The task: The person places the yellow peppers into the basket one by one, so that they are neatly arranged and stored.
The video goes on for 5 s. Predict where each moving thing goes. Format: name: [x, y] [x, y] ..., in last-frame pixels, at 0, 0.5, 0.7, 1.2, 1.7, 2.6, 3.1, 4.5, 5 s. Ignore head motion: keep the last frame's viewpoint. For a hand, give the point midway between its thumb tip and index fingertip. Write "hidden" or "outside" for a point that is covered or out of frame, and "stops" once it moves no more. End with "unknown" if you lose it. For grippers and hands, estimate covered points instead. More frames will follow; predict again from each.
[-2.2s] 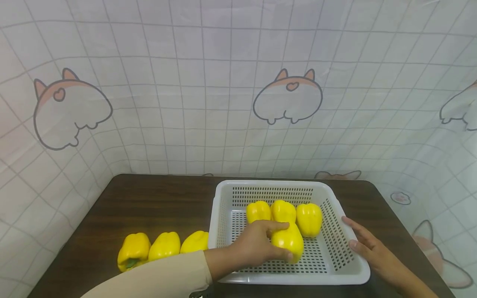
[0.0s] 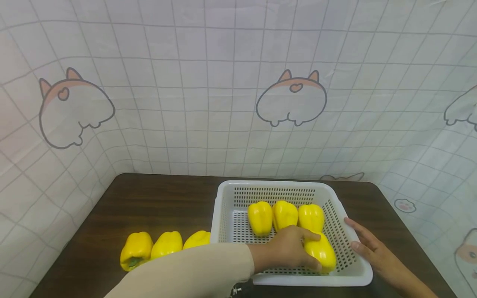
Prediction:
left hand: [317, 248] [320, 249] [319, 249] [316, 245] [307, 240] [274, 230] [251, 232] [185, 229] [166, 229]

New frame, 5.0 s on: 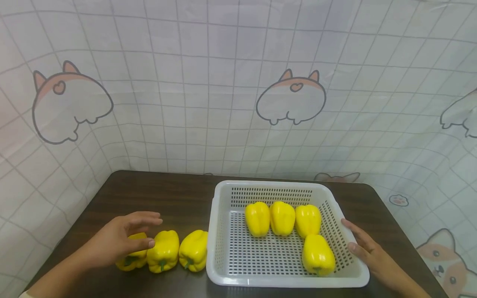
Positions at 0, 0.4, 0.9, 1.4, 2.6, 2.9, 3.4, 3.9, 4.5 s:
yellow bell pepper: [132, 253] [132, 253] [132, 249] [132, 249] [135, 234] [143, 229] [163, 225] [184, 225] [200, 227]
left hand: [161, 228] [149, 229] [140, 237] [140, 241] [136, 228] [144, 225] [162, 223] [181, 224] [199, 226]

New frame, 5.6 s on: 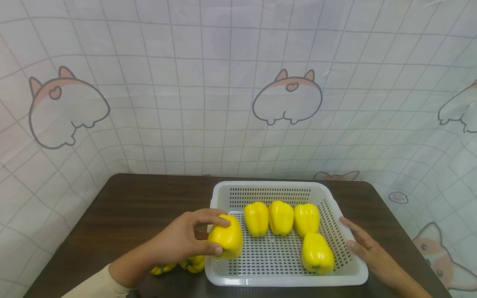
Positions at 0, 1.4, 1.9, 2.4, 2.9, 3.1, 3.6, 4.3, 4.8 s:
yellow bell pepper: [225, 237] [256, 246] [266, 248] [272, 249] [278, 250] [282, 251] [283, 250] [285, 253] [287, 255]
left hand: [225, 233] [258, 241] [269, 244] [276, 243] [282, 246] [285, 245] [285, 244] [286, 247] [287, 248]

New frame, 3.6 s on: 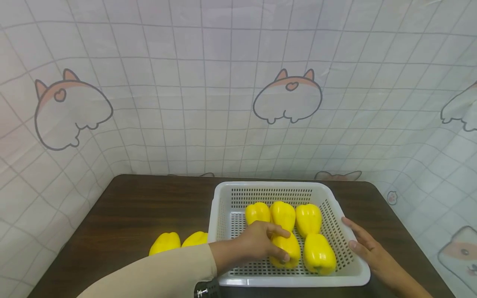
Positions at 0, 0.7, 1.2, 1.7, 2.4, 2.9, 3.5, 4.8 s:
yellow bell pepper: [285, 251] [286, 253] [288, 255] [290, 257] [297, 258] stops
left hand: [287, 244] [287, 247] [289, 249] [289, 251] [286, 248] [283, 242] [266, 239] [192, 223]

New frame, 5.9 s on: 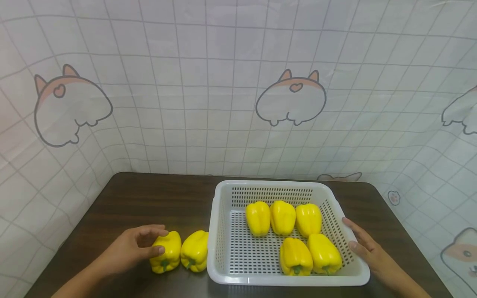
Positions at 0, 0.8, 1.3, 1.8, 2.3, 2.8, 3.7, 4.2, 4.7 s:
yellow bell pepper: [165, 252] [166, 251] [162, 245] [164, 233] [182, 227] [199, 226] [228, 232] [243, 235] [254, 239]
left hand: [169, 237] [168, 240] [164, 236] [163, 225] [180, 222] [198, 222] [226, 228] [241, 232] [253, 235]

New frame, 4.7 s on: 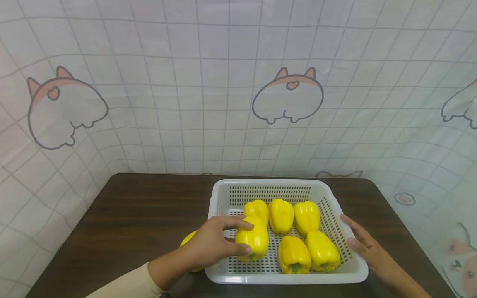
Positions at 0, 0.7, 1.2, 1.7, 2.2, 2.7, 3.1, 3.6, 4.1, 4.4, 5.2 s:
yellow bell pepper: [252, 238] [262, 243] [265, 248] [266, 252] stops
left hand: [251, 234] [263, 240] [265, 243] [266, 246] [264, 246] [263, 241] [252, 233] [226, 224] [204, 222] [195, 225] [197, 241]

